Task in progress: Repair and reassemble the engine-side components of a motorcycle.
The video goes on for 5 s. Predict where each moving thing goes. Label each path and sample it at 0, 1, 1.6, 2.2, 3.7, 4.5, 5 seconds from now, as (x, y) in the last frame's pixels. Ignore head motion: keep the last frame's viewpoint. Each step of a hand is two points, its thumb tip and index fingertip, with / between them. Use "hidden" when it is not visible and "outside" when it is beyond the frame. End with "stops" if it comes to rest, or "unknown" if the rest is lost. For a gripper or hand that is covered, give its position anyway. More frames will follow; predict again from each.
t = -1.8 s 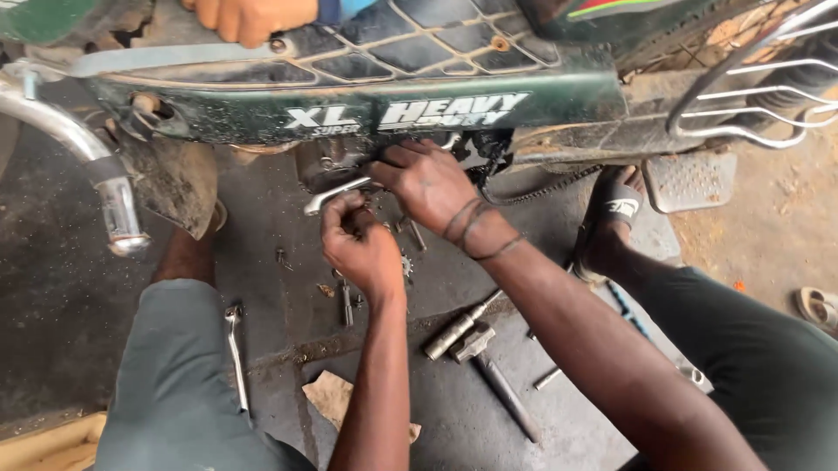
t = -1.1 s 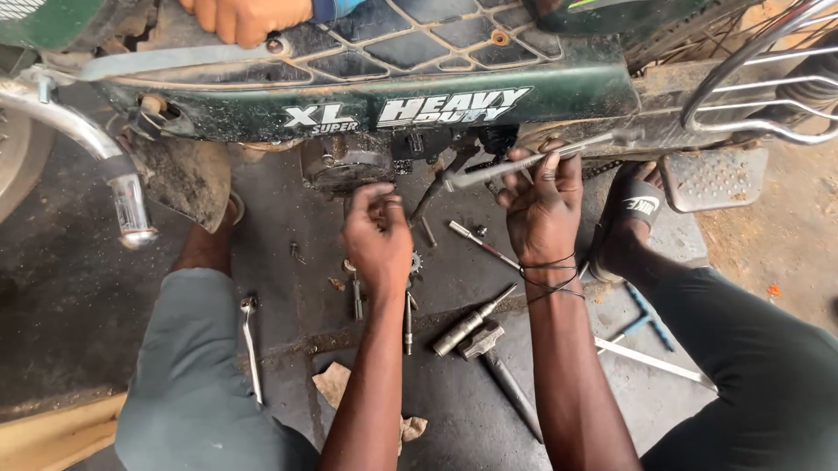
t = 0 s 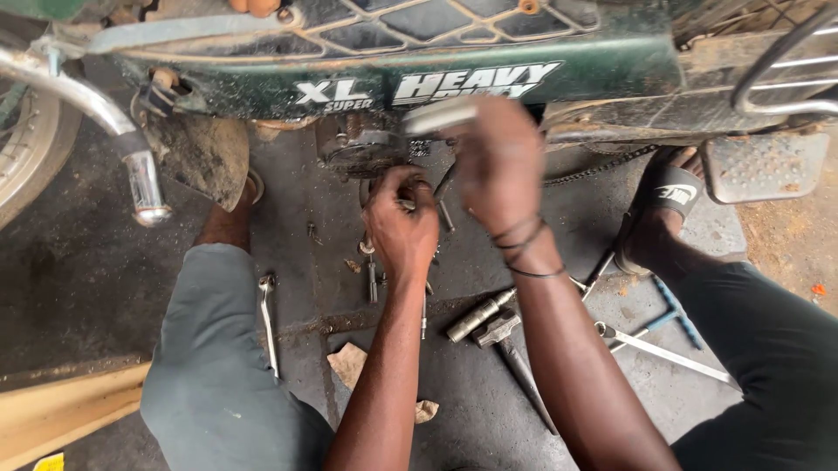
slim double-ended ring spanner: (452, 116) (448, 416) stops
dirty beige rag: (352, 369) (352, 369) (352, 369) (352, 369) (352, 369) (384, 415) (333, 374)
left hand: (420, 188)/(420, 175) (379, 183)/(376, 172) (383, 183)/(380, 171) (381, 182)/(379, 169) (388, 181)/(391, 174) (390, 185)/(385, 168) (328, 332)/(312, 310)
right hand: (468, 128)/(457, 114) (491, 140)/(464, 146) (465, 111)/(468, 126) (473, 112)/(463, 128) (478, 116)/(459, 135) (372, 419)/(376, 402) (320, 338)/(316, 343)

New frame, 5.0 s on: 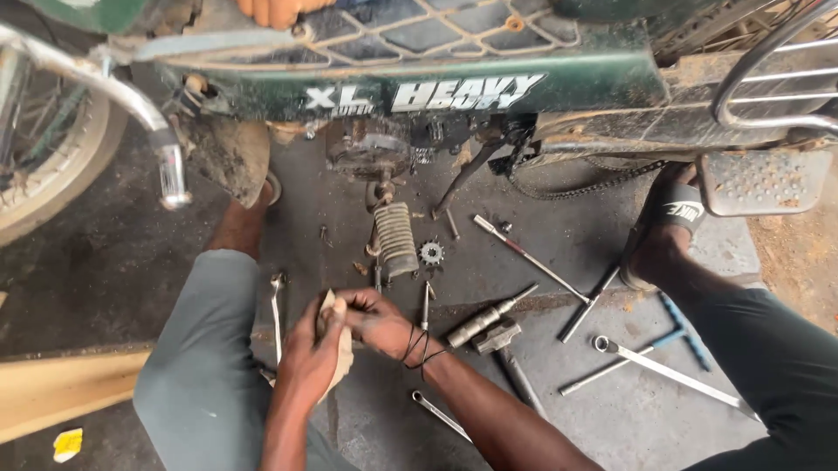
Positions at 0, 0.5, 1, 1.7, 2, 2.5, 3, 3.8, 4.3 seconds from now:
dirty beige rag: (338, 347) (326, 307) (373, 361) stops
left hand: (336, 309)/(323, 291) (337, 301)/(322, 283) (371, 317)/(341, 287) (382, 325)/(359, 288) (387, 319)/(367, 280) (361, 298)/(346, 274) (419, 337)/(406, 311) (468, 367)/(453, 327) (508, 418)/(496, 366)
right hand: (328, 318)/(325, 323) (395, 313)/(389, 300) (447, 310)/(448, 305) (463, 285)/(467, 285) (533, 255)/(527, 255) (434, 332)/(431, 320) (411, 344)/(405, 332) (536, 301)/(541, 295) (557, 297)/(551, 282)

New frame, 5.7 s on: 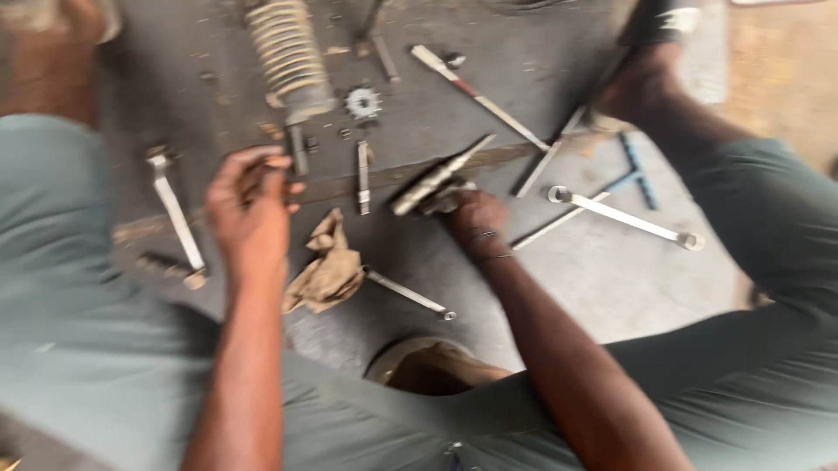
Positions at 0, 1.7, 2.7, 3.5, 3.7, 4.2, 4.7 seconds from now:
steel impact driver: (439, 177) (439, 177) (439, 177) (455, 195) (458, 191) (429, 212) (406, 85)
short sledge hammer: (461, 213) hidden (472, 304) (482, 241) (482, 238) (479, 245) (479, 246)
left hand: (286, 166)/(283, 153) (307, 100)/(261, 76) (392, 218)/(396, 186) (413, 232)/(415, 202) (425, 229)/(423, 198) (414, 243)/(403, 234) (431, 108)/(429, 127)

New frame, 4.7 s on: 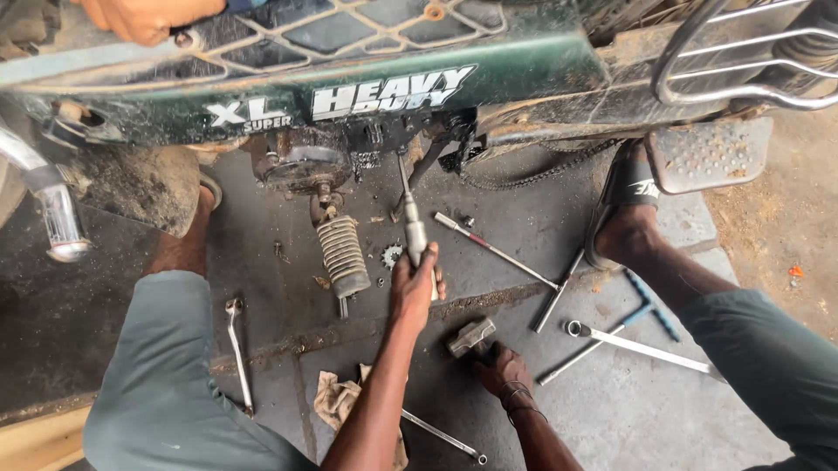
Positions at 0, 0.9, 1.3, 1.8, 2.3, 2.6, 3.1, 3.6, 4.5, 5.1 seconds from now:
steel impact driver: (415, 233) (421, 235) (423, 232) (432, 231) (432, 233) (437, 238) (441, 229) (444, 235) (429, 242) (447, 336)
short sledge hammer: (491, 357) (489, 363) (487, 361) (487, 363) (490, 351) (463, 348) (480, 338) (487, 305) (522, 358) (547, 374)
left hand: (437, 246)/(437, 259) (442, 246)/(439, 257) (435, 240)/(445, 250) (446, 218)/(450, 235) (453, 227)/(452, 237) (451, 218)/(451, 244) (459, 226)/(459, 240) (444, 216)/(453, 230) (407, 217)/(442, 219) (455, 319)/(441, 320)
right hand: (476, 364)/(495, 343) (475, 369)/(487, 355) (474, 369)/(486, 356) (471, 366)/(486, 355) (474, 358)/(480, 349) (466, 342)/(460, 322) (545, 272)/(530, 265) (543, 228)/(533, 223) (504, 337)/(513, 331) (471, 339)/(473, 330)

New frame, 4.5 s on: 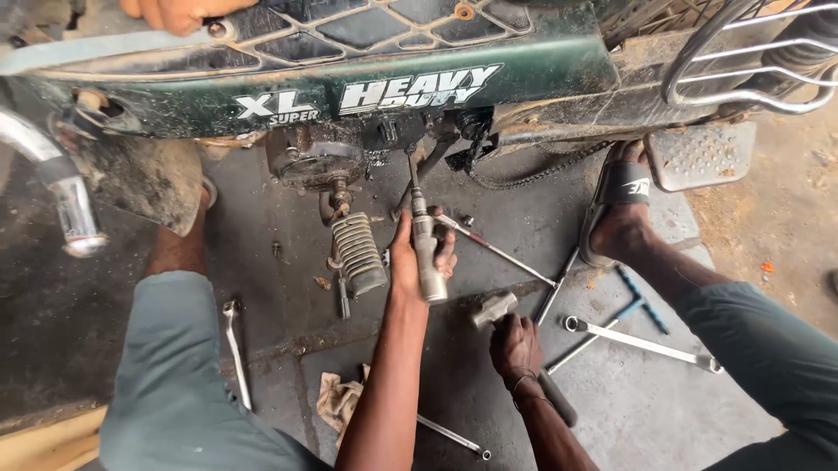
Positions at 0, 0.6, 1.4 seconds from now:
dirty beige rag: (340, 402) (340, 402) (393, 419)
steel impact driver: (423, 233) (438, 326) (475, 321)
short sledge hammer: (516, 344) (540, 358) (540, 358)
left hand: (402, 208)/(437, 210) (447, 310)/(432, 311) (395, 359)/(393, 349)
right hand: (496, 326)/(504, 320) (463, 328)/(464, 320) (438, 402)/(440, 398)

